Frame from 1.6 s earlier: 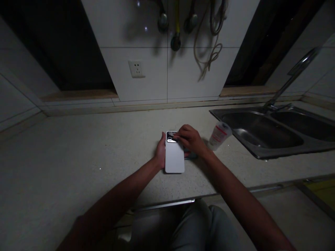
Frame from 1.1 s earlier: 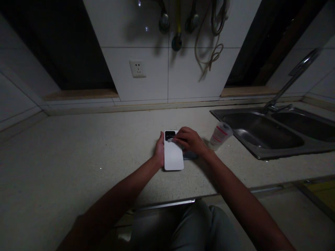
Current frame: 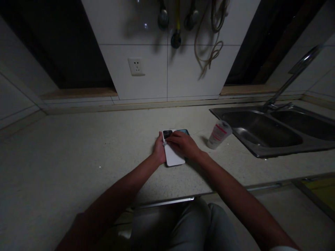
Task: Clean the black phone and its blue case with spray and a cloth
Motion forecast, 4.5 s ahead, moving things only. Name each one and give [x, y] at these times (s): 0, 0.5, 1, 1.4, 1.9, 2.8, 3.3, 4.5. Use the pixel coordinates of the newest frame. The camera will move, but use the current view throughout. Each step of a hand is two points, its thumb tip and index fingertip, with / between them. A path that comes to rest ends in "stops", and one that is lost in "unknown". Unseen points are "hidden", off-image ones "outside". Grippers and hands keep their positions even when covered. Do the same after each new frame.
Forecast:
smartphone with white back and black screen: [173, 149] [169, 147] [164, 144] [164, 143] [169, 145] [172, 146] [170, 148] [170, 144]
blue phone case: [185, 135] [185, 135] [185, 135] [185, 135] [185, 135] [185, 145] [182, 150] [174, 150]
small white cloth wipe: [165, 142] [169, 162] [170, 151] [171, 146] [177, 130] [189, 133] [185, 134] [184, 132]
left hand: [163, 132]/[176, 132] [160, 133]/[175, 132] [154, 133]/[169, 130] [153, 133]/[168, 130] [158, 130]/[171, 131] [173, 133]/[169, 135] [169, 138]/[168, 133] [168, 140]/[168, 130]
right hand: [168, 143]/[164, 143] [171, 165]/[170, 168] [175, 158]/[171, 153] [178, 152]/[177, 152] [181, 131]/[182, 132] [189, 137]/[189, 135] [182, 139]/[183, 141] [175, 136]/[177, 137]

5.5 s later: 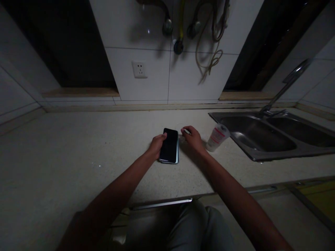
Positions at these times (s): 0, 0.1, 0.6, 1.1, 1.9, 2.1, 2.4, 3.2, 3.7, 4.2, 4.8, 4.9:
small white cloth wipe: [187, 131] [189, 131] hidden hidden [195, 138] stops
left hand: [169, 133]/[169, 137] [168, 133]/[169, 137] [167, 134]/[169, 135] [166, 131]/[170, 134] [167, 137]/[170, 137] [167, 137]/[170, 137] [167, 138]/[170, 139] [167, 134]/[163, 138] [173, 149]/[172, 146] [171, 154]/[171, 150] [169, 159]/[171, 152] [169, 160]/[170, 152]
right hand: [182, 130]/[181, 130] [183, 130]/[185, 127] [181, 130]/[181, 128] [174, 138]/[178, 141] [174, 136]/[177, 141] [174, 136]/[177, 141] [173, 135]/[176, 142] [172, 138]/[176, 143] [175, 134]/[179, 140] stops

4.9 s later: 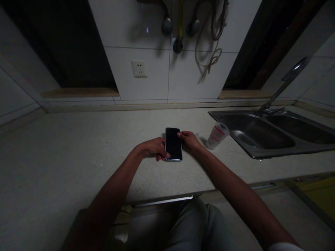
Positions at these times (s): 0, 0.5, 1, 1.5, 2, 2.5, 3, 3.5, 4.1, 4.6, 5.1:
smartphone with white back and black screen: [173, 144] [171, 147] [169, 150] [169, 151] [169, 151] [169, 151] [169, 151] [169, 150] [172, 149] [168, 144] [167, 144]
blue phone case: [173, 145] [171, 147] [169, 151] [169, 152] [169, 152] [169, 152] [169, 152] [169, 151] [171, 150] [168, 145] [167, 145]
left hand: [170, 158]/[171, 151] [172, 141]/[164, 151] [166, 138]/[160, 147] [165, 137]/[158, 144] [157, 134]/[155, 139] [157, 133]/[155, 139] [157, 133]/[155, 138] [168, 137]/[160, 145] [173, 141]/[169, 142] [163, 133]/[172, 132] [159, 128]/[170, 131]
right hand: [176, 134]/[179, 138] [174, 135]/[177, 141] [172, 139]/[174, 143] [173, 140]/[174, 141] [186, 133]/[185, 135] [187, 132]/[185, 135] [186, 132]/[184, 136] [171, 141]/[173, 140] [172, 138]/[174, 141] [181, 127]/[177, 129] [183, 128]/[182, 130]

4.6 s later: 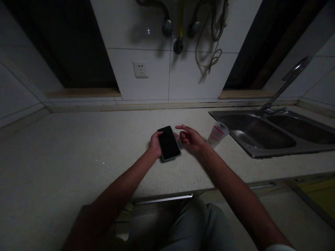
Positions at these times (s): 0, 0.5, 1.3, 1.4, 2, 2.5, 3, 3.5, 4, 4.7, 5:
smartphone with white back and black screen: [169, 143] [168, 143] [166, 144] [165, 144] [167, 145] [165, 142] [163, 140] [165, 135] stops
blue phone case: [169, 144] [168, 144] [166, 145] [165, 145] [167, 146] [165, 144] [163, 142] [165, 136] stops
left hand: [164, 132]/[172, 131] [160, 128]/[170, 130] [156, 126]/[171, 132] [156, 125]/[171, 132] [158, 126]/[174, 133] [152, 125]/[170, 131] [148, 126]/[165, 128] [163, 128]/[165, 130] [158, 126]/[162, 130] [158, 125]/[163, 130] [159, 123]/[162, 128]
right hand: [181, 126]/[177, 128] [183, 127]/[182, 130] [182, 127]/[186, 131] [182, 127]/[186, 132] [178, 131]/[178, 133] [173, 136]/[177, 140] [170, 145]/[175, 146] [174, 131]/[176, 140] [174, 132]/[175, 142] [172, 132]/[172, 141] [173, 131]/[173, 139]

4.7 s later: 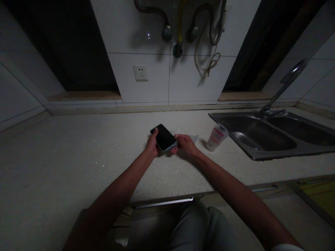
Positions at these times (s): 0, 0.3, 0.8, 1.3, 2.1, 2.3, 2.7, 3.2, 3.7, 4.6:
blue phone case: [164, 139] [164, 138] [166, 135] [167, 133] [167, 134] [167, 135] [167, 133] [166, 131] [163, 132] [164, 136]
left hand: [158, 128]/[163, 132] [159, 126]/[163, 131] [173, 134]/[163, 132] [170, 135]/[164, 130] [176, 143]/[167, 133] [176, 142]/[168, 135] [174, 145]/[164, 133] [171, 144]/[164, 132] [166, 146]/[165, 133] [166, 143]/[169, 139]
right hand: [173, 134]/[173, 143] [173, 133]/[173, 141] [173, 139]/[170, 142] [175, 136]/[173, 141] [174, 139]/[174, 145] [173, 140]/[173, 146] [172, 141]/[172, 147] [171, 143]/[169, 143] [168, 144]/[168, 143] [169, 142]/[166, 141]

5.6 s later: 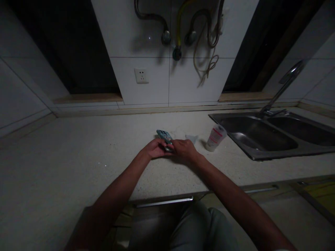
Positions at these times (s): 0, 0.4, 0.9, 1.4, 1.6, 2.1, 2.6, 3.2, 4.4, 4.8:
smartphone with white back and black screen: [165, 143] [165, 144] [165, 140] [164, 133] [160, 135] [156, 137] [155, 137] [155, 139] [155, 144] [156, 144]
blue phone case: [166, 137] [167, 138] [180, 133] [182, 132] [177, 135] [172, 141] [171, 143] stops
left hand: [164, 148]/[170, 141] [164, 148]/[170, 141] [169, 139]/[170, 142] [166, 141]/[159, 132] [162, 141]/[155, 136] [159, 143]/[151, 137] [161, 141]/[150, 138] [162, 142]/[151, 140] [163, 145]/[151, 140] [161, 138]/[155, 134]
right hand: [167, 147]/[171, 147] [168, 146]/[172, 147] [189, 128]/[186, 134] [192, 127]/[189, 134] [187, 132]/[186, 132] [180, 143]/[178, 138] [177, 147]/[174, 140] [174, 147]/[173, 144] [178, 142]/[177, 138] [176, 145]/[176, 146]

